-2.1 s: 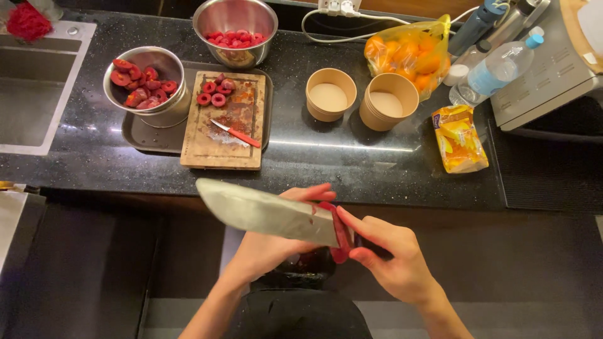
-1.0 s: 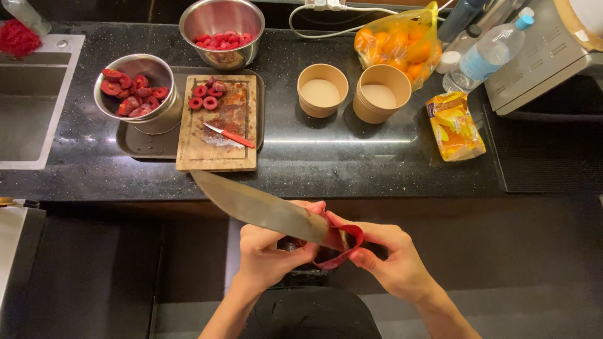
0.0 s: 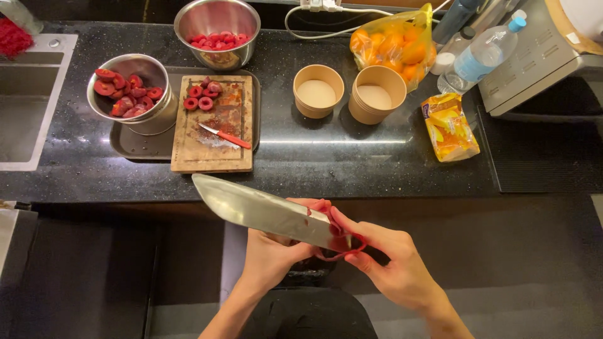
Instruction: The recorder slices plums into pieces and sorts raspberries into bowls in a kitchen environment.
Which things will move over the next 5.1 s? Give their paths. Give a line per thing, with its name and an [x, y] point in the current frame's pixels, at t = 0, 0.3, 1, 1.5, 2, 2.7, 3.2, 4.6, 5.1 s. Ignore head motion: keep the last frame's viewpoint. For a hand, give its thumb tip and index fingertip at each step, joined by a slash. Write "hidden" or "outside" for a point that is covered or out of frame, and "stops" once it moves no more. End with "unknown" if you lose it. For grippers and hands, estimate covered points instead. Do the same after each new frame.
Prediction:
large kitchen knife: [281, 217] [281, 222] [288, 213] [291, 208] [289, 214] [286, 223] [298, 208] [306, 164] [285, 157]
red plum half: [318, 209] [325, 213] [328, 210] [331, 207] [329, 209] [325, 211] [333, 205] [188, 118] [236, 52]
left hand: [319, 241]/[319, 204] [320, 231]/[320, 191] [326, 235]/[327, 205] [324, 231]/[327, 195] [325, 233]/[328, 198] [323, 225]/[330, 198] [334, 229]/[334, 203] [199, 123]/[194, 112] [243, 54]/[233, 48]
right hand: [345, 259]/[338, 212] [346, 258]/[339, 211] [343, 257]/[345, 209] [347, 252]/[347, 207] [346, 257]/[346, 211] [348, 262]/[346, 209] [345, 253]/[346, 211] [320, 196]/[330, 166] [280, 186]/[302, 165]

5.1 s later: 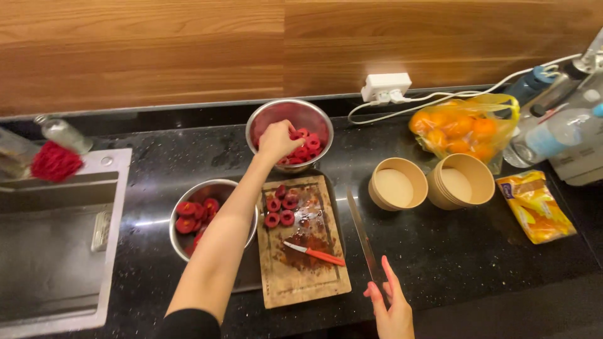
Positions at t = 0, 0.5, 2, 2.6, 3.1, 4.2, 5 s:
large kitchen knife: [367, 250] [381, 235] outside outside outside outside outside
red plum half: [286, 218] [286, 218] [355, 335] outside outside outside outside
left hand: [302, 139]/[290, 132] [304, 126]/[296, 122] [350, 336]/[341, 311] outside outside/[388, 331] outside outside/[392, 335]
right hand: [370, 287]/[387, 258] [382, 278]/[399, 250] outside outside outside outside outside

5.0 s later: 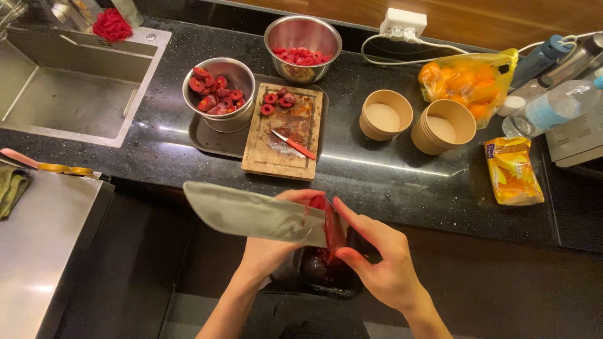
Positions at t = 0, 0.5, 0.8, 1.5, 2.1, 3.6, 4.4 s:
large kitchen knife: [273, 219] [282, 225] [281, 216] [283, 238] [284, 245] [280, 232] [281, 211]
red plum half: [318, 203] [316, 214] [321, 209] [321, 221] [326, 228] [325, 217] [324, 207]
left hand: [319, 234]/[316, 194] [314, 249]/[318, 205] [321, 244]/[325, 190] [304, 221]/[326, 206] [316, 242]/[341, 219] [317, 231]/[334, 209] [322, 236]/[324, 200]
right hand: [332, 251]/[338, 202] [344, 263]/[335, 214] [347, 258]/[341, 215] [346, 268]/[341, 219] [353, 278]/[343, 233] [351, 269]/[344, 224] [349, 251]/[343, 204]

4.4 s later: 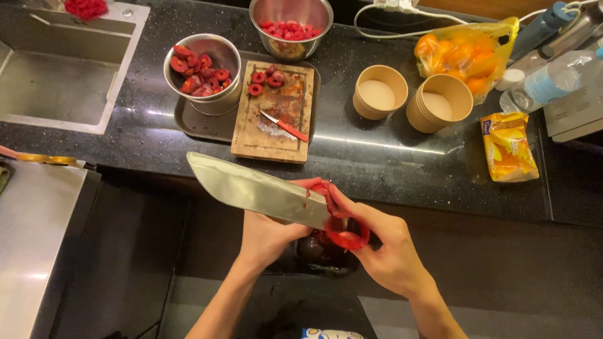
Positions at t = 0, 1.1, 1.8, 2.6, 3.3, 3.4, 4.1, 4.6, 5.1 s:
large kitchen knife: [273, 196] [271, 195] [270, 207] [268, 205] [276, 193] [279, 188] [294, 167] [322, 174] [368, 199]
red plum half: [318, 190] [318, 188] [319, 189] [325, 192] [317, 192] [318, 191] [328, 198] [346, 211] [301, 201]
left hand: [316, 220]/[317, 183] [320, 217]/[322, 179] [316, 209]/[321, 172] [306, 195]/[329, 183] [316, 217]/[311, 184] [315, 217]/[307, 188] [326, 218]/[320, 195] [344, 223]/[343, 195] [299, 203]/[299, 189]
right hand: [344, 235]/[338, 187] [334, 231]/[336, 184] [345, 235]/[333, 189] [344, 236]/[339, 192] [333, 241]/[339, 187] [331, 241]/[337, 189] [338, 236]/[343, 196] [358, 243]/[361, 203] [390, 244]/[384, 218]

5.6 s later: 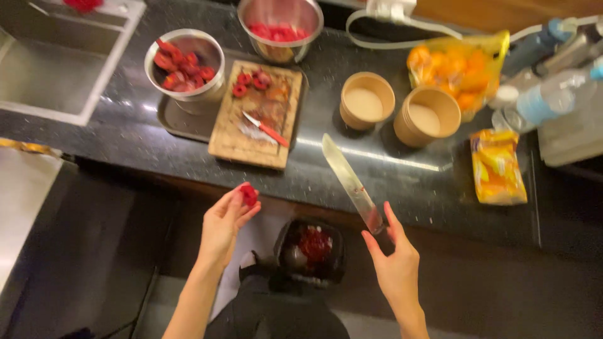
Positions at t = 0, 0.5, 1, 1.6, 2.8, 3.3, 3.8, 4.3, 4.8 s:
large kitchen knife: [356, 192] [300, 132] [298, 126] [306, 122] [214, 203] [209, 202] [212, 210] [204, 213] [200, 214]
red plum half: [248, 195] [258, 26] [305, 63] hidden hidden hidden hidden hidden hidden
red plum half: [239, 90] [239, 90] [238, 93] [236, 95] [236, 188] [226, 189] [231, 193] [215, 194] [215, 191]
left hand: [237, 195]/[247, 186] [267, 28]/[262, 24] [311, 70]/[306, 67] [252, 124]/[244, 107] [251, 197]/[253, 183] [249, 201]/[257, 186] [248, 204]/[260, 189] [245, 210]/[265, 194] [253, 220]/[253, 186]
right hand: [364, 235]/[386, 204] [306, 164]/[319, 140] [295, 158]/[312, 139] [304, 160]/[324, 139] [265, 235]/[265, 189] [265, 234]/[265, 189] [276, 240]/[272, 198] [276, 246]/[271, 204] [270, 247]/[270, 197]

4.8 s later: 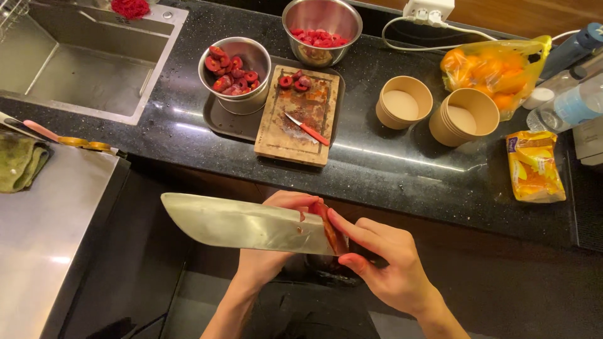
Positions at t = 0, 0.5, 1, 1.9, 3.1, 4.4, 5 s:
large kitchen knife: [266, 228] [264, 232] [265, 228] [262, 233] [277, 219] [274, 224] [279, 213]
left hand: [314, 234]/[314, 200] [308, 229]/[317, 207] [322, 243]/[326, 197] [318, 256]/[325, 203] [312, 245]/[327, 206] [316, 217]/[321, 193] [311, 209]/[322, 193]
right hand: [336, 263]/[334, 212] [344, 264]/[338, 217] [342, 267]/[339, 213] [349, 269]/[340, 215] [350, 260]/[343, 214] [342, 254]/[337, 203] [344, 254]/[339, 205]

